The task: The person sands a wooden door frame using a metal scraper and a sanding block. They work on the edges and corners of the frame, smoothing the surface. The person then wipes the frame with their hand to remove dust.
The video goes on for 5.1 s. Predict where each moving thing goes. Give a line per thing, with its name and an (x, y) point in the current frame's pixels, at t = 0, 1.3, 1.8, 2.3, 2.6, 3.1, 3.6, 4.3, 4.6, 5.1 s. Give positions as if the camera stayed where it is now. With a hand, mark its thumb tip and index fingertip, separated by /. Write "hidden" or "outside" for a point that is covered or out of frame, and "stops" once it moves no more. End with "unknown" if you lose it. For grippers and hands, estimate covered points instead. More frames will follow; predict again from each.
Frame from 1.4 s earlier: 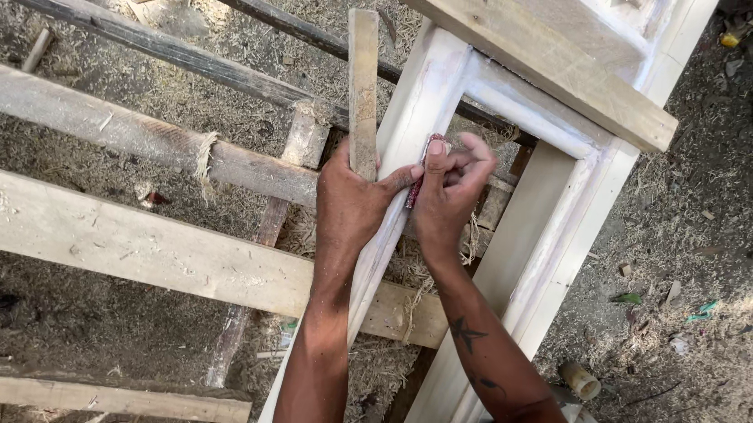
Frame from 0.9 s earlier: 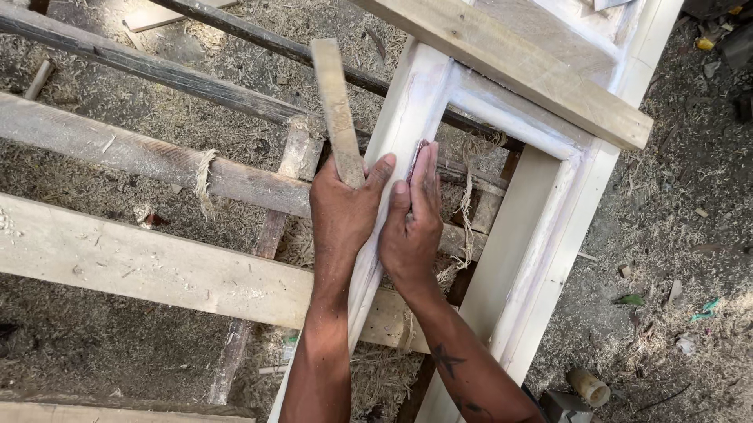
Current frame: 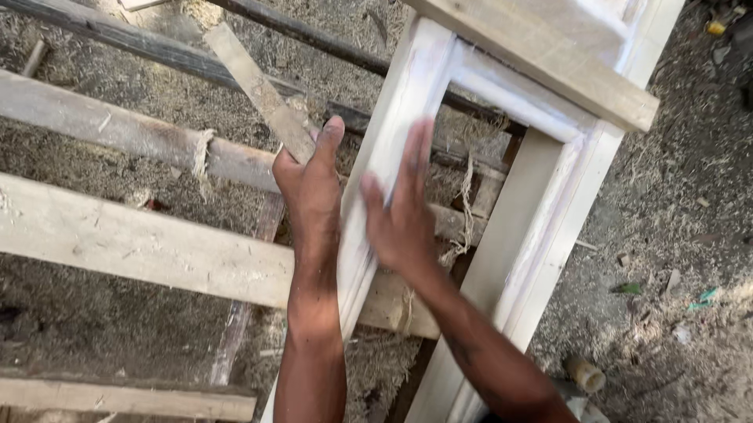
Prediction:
flat wooden sanding stick: (262, 96) (260, 112) (244, 117) (256, 121) (240, 121) (241, 99) (246, 110) (250, 114) (245, 111) (240, 106)
left hand: (335, 135)/(327, 142) (330, 140)/(323, 149) (320, 148)/(313, 166) (325, 140)/(316, 147) (313, 138)/(307, 147) (316, 133)/(309, 141) (319, 138)/(313, 146) (321, 141)/(314, 155) (316, 138)/(304, 153) (316, 137)/(303, 149)
right hand: (371, 176)/(422, 129) (364, 195)/(410, 138) (370, 164)/(410, 110) (372, 169)/(404, 110) (371, 166)/(378, 111) (391, 124)/(405, 74) (395, 128)/(419, 77) (386, 126)/(418, 78) (376, 142)/(416, 92) (385, 143)/(426, 97)

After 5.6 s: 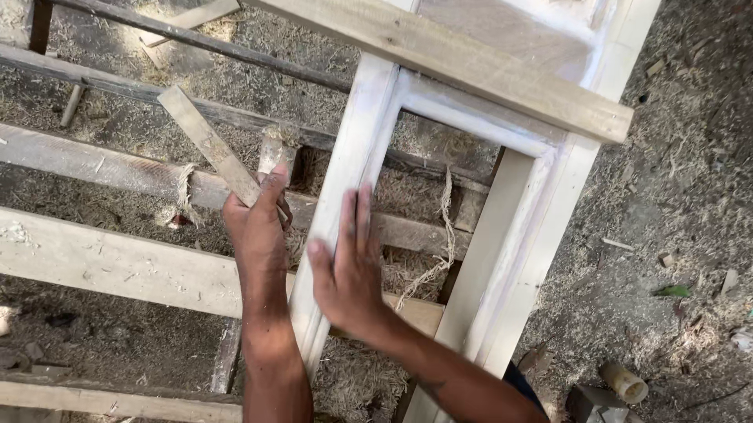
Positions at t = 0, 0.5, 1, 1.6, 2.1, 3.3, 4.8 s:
flat wooden sanding stick: (211, 148) (202, 159) (200, 156) (205, 391) (225, 411) (234, 404) (241, 411)
left hand: (282, 170)/(273, 183) (273, 177)/(264, 192) (273, 176)/(265, 190) (268, 367)/(274, 372) (260, 393)/(249, 400) (265, 391)/(249, 398) (265, 399)/(249, 405)
right hand: (320, 234)/(356, 183) (333, 220)/(369, 172) (340, 211)/(377, 164) (307, 311)/(347, 261) (313, 323)/(355, 279) (313, 274)/(348, 227) (353, 260)/(334, 230)

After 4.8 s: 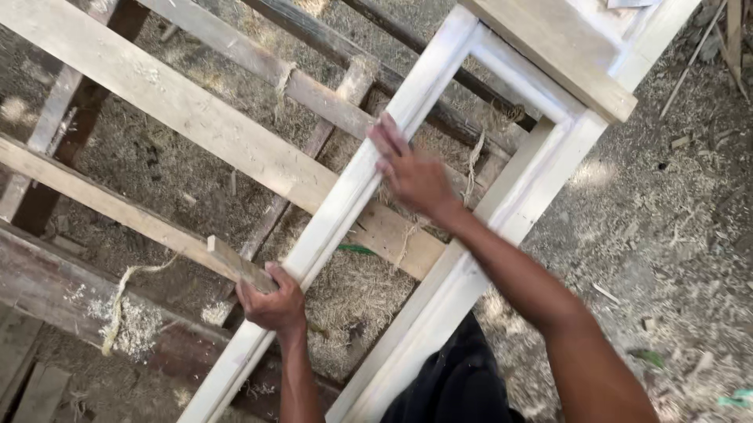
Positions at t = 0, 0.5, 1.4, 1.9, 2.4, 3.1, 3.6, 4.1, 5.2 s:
flat wooden sanding stick: (242, 266) (257, 274) (248, 272) (252, 281) (247, 272) (252, 251) (237, 264) (249, 256) (252, 262)
small folded piece of reddish sandpaper: hidden hidden hidden hidden (403, 159) (416, 152) (411, 164) (394, 180) (427, 133)
left hand: (265, 263)/(249, 267) (279, 272)/(262, 279) (277, 277)/(267, 282) (283, 284)/(269, 287) (278, 274)/(266, 277) (276, 262)/(269, 267) (269, 270)/(260, 275) (271, 268)/(267, 274) (275, 271)/(273, 275)
right hand: (380, 155)/(374, 120) (412, 142)/(394, 121) (399, 169)/(379, 154) (396, 204)/(387, 177) (396, 174)/(410, 150) (408, 141)/(420, 133) (410, 145)/(419, 136) (392, 166)/(406, 150) (430, 122)/(445, 108)

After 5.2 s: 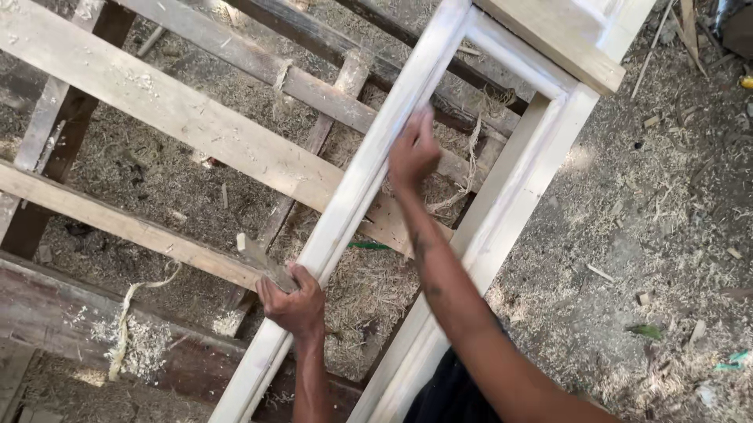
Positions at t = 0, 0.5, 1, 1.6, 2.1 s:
small folded piece of reddish sandpaper: (420, 123) (407, 147) (401, 157) (402, 159) (404, 151)
right hand: (422, 112)/(434, 100) (409, 136)/(422, 120) (405, 143)/(416, 128) (407, 143)/(417, 128) (405, 136)/(415, 122)

